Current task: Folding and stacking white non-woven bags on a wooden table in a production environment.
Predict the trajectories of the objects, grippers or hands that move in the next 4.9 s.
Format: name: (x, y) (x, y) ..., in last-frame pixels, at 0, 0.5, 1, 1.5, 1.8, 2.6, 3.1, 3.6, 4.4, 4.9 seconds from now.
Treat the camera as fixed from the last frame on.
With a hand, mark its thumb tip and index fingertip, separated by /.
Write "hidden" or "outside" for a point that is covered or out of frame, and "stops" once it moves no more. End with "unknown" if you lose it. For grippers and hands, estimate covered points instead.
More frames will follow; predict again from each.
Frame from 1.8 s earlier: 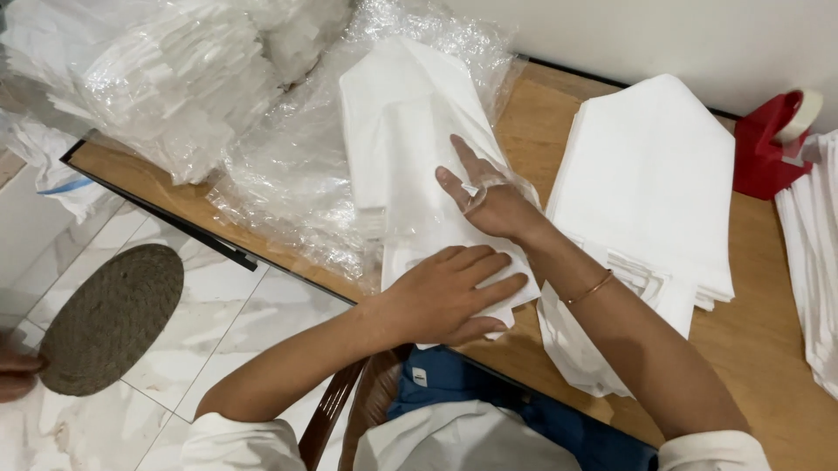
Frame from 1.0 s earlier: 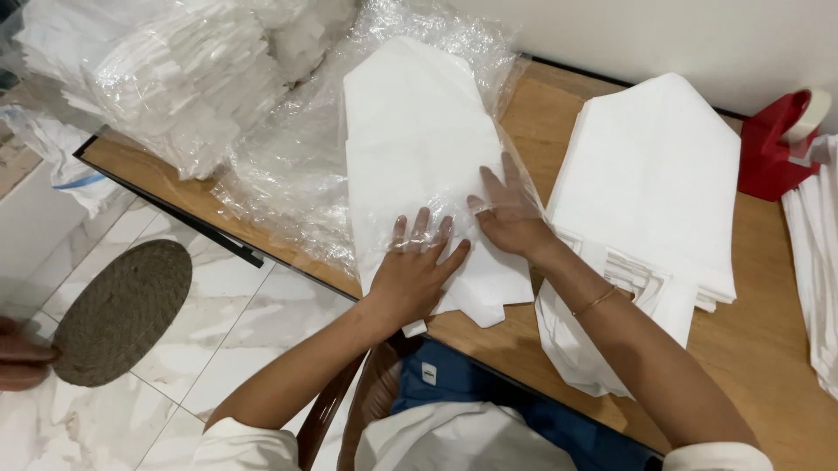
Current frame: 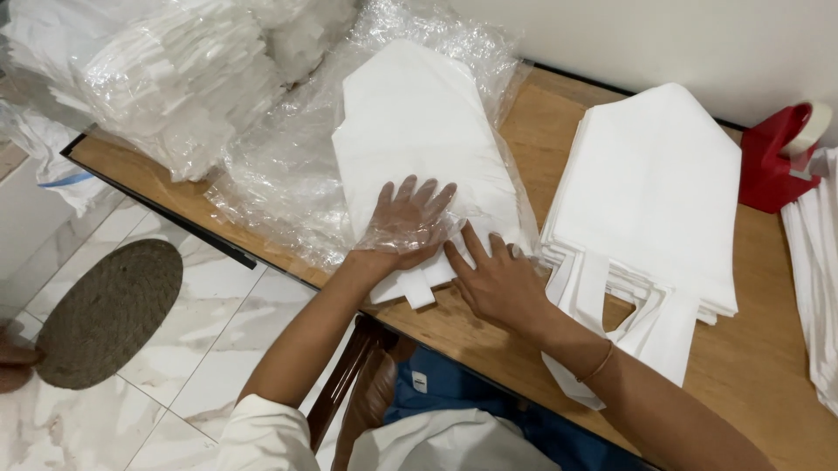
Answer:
white non-woven bag bunch: (422, 177) (421, 152) (422, 138) stops
white non-woven bag bunch: (648, 192) (648, 192) (648, 192) (648, 192) (648, 192) (648, 192) (661, 192) (673, 191) (706, 177) (753, 174)
left hand: (444, 232)/(452, 189) (480, 277)/(470, 214) (435, 246)/(438, 206) (439, 208)/(422, 175) (461, 280)/(467, 230) (643, 234)/(616, 197) (643, 222)/(606, 191) (642, 229)/(611, 201) (666, 226)/(658, 182) (700, 172)/(716, 152)
right hand: (453, 277)/(449, 241) (460, 249)/(470, 220) (469, 227)/(472, 222) (469, 217)/(451, 183) (469, 276)/(458, 239) (712, 266)/(734, 259) (729, 268)/(749, 262) (764, 261)/(774, 245) (795, 286)/(821, 252) outside

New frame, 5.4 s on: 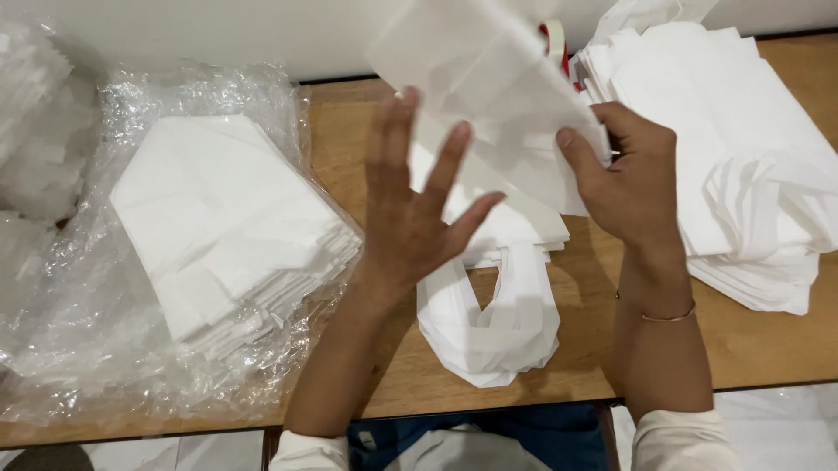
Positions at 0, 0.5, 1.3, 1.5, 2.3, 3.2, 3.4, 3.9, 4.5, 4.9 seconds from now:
white non-woven bag bunch: (498, 92) (460, 171) (456, 173) (449, 175) (453, 186) (482, 187) (483, 189) (492, 183) (472, 172) (452, 170)
left hand: (509, 190)/(464, 135) (504, 217)/(536, 194) (509, 206)/(507, 141) (506, 205)/(513, 151) (490, 193)/(502, 175) (442, 179)/(468, 175) (460, 186)/(471, 188) (425, 188)/(445, 175) (407, 176)/(424, 167) (399, 163)/(414, 168)
right hand: (565, 136)/(565, 129) (585, 132)/(558, 134) (555, 187)/(551, 161) (549, 213)/(536, 175) (544, 199)/(551, 180) (519, 182)/(550, 161) (530, 184)/(545, 178) (544, 183)/(548, 179) (554, 187)/(555, 176) (496, 183)/(474, 164)

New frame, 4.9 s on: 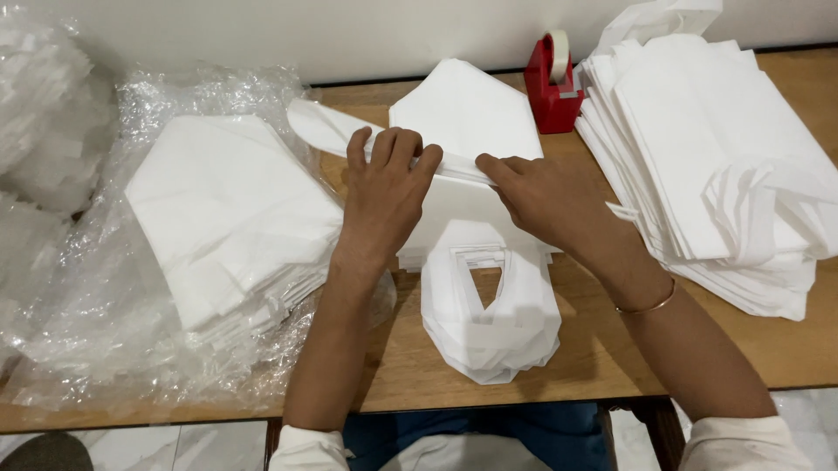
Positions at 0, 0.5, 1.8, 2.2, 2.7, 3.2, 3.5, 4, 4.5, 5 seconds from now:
white non-woven bag bunch: (458, 170) (432, 187) (351, 344) (309, 289) (317, 271) (296, 301) (282, 287) (254, 247) (222, 218) (217, 216)
left hand: (408, 162)/(423, 166) (299, 316)/(321, 280) (229, 202)/(215, 222) (252, 248)/(249, 236) (354, 383)/(341, 341) (324, 340)/(302, 298) (306, 312)/(289, 284) (302, 299)/(270, 259) (352, 338)/(309, 282) (340, 336)/(303, 289)
right hand: (502, 182)/(481, 164) (452, 192)/(455, 178) (349, 346)/(307, 297) (286, 280)/(293, 264) (279, 257)/(299, 215) (299, 302)/(305, 257) (366, 391)/(316, 347) (322, 319)/(299, 290) (282, 273)/(268, 242) (328, 307)/(307, 266)

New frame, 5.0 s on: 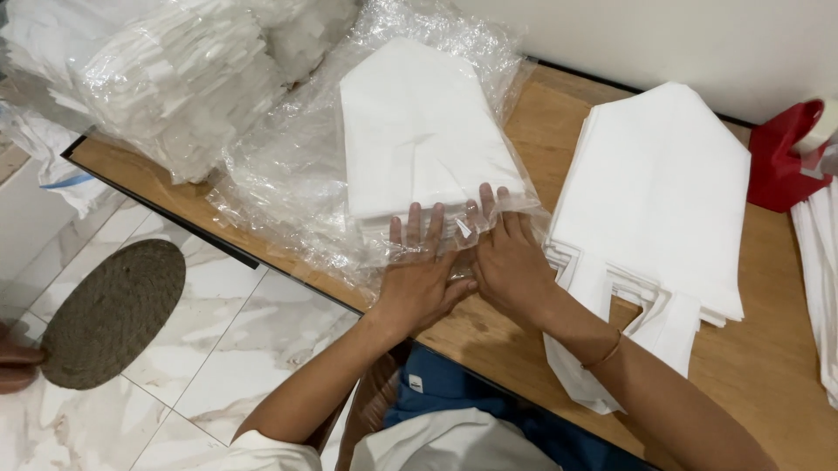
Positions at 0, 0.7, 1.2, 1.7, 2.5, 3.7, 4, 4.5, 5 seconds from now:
white non-woven bag bunch: (655, 190) (655, 190) (655, 190) (655, 190) (688, 185) (784, 146) (730, 160) (653, 205) (645, 194)
left hand: (484, 287)/(464, 231) (529, 337)/(534, 265) (662, 256)/(648, 207) (646, 248)/(614, 213) (661, 212)/(635, 190) (769, 233)/(799, 135) (747, 222)/(820, 214) (678, 278)/(726, 267) (714, 253)/(752, 200)
right hand: (475, 258)/(475, 213) (531, 284)/(516, 253) (711, 274)/(740, 264) (724, 281)/(751, 272) (818, 281)/(806, 258) outside (819, 217)/(826, 202) (799, 244)/(810, 227) (778, 261)/(775, 232)

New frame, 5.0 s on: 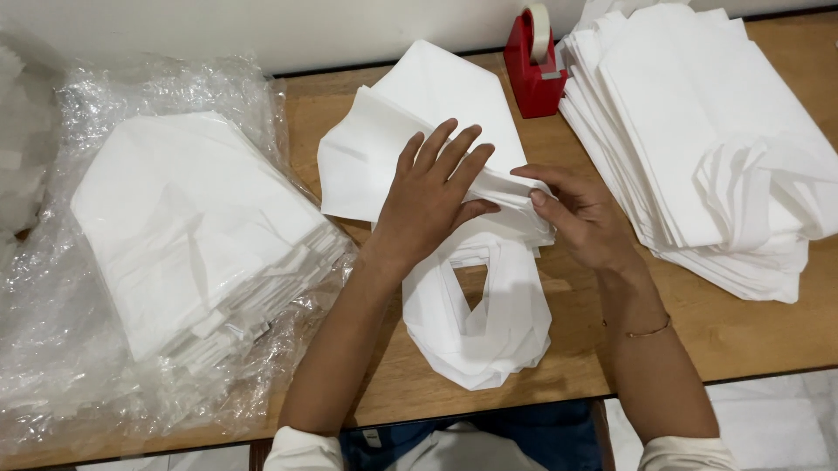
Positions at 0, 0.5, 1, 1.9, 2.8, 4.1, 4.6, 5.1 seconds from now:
white non-woven bag bunch: (432, 167) (447, 180) (488, 167) (448, 170) (367, 247) (262, 307) (242, 316) (251, 306)
left hand: (492, 206)/(489, 148) (488, 193)/(467, 168) (451, 161)/(429, 164) (405, 155)/(405, 164) (241, 335)/(209, 307) (289, 372)/(288, 346) (316, 399)/(291, 335) (353, 439)/(326, 333)
right hand: (532, 194)/(518, 169) (544, 186)/(551, 176) (610, 154)/(637, 131) (509, 177)/(504, 164) (386, 241)/(378, 217) (179, 299)/(184, 248) (294, 252)/(287, 241) (318, 259)/(312, 212)

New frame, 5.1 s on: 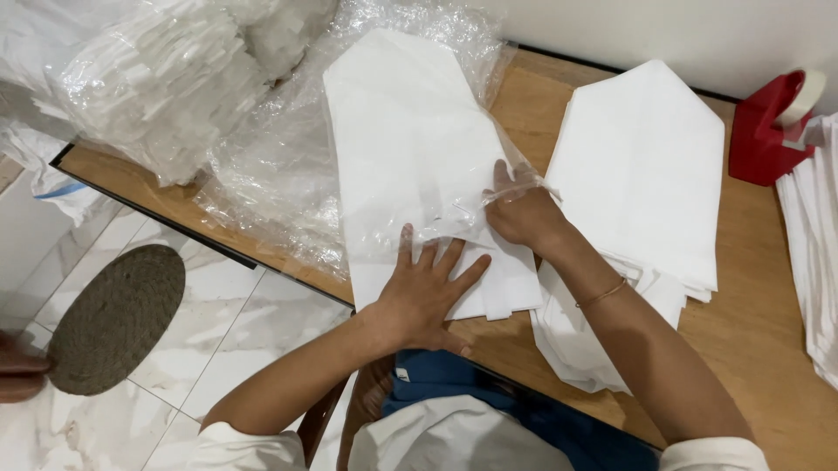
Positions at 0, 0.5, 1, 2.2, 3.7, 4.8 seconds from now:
white non-woven bag bunch: (435, 209) (428, 199) (414, 178) (408, 128) (421, 124) (421, 124)
white non-woven bag bunch: (638, 170) (638, 170) (638, 170) (638, 170) (638, 170) (681, 167)
left hand: (469, 351)/(485, 260) (469, 317)/(470, 241) (474, 265)/(458, 217) (453, 256)/(445, 208) (682, 226)/(667, 168) (636, 188)/(598, 165)
right hand: (490, 203)/(499, 163) (479, 215)/(489, 177) (495, 266)/(471, 228) (455, 211)/(445, 176) (687, 239)/(719, 225) (770, 231)/(773, 212)

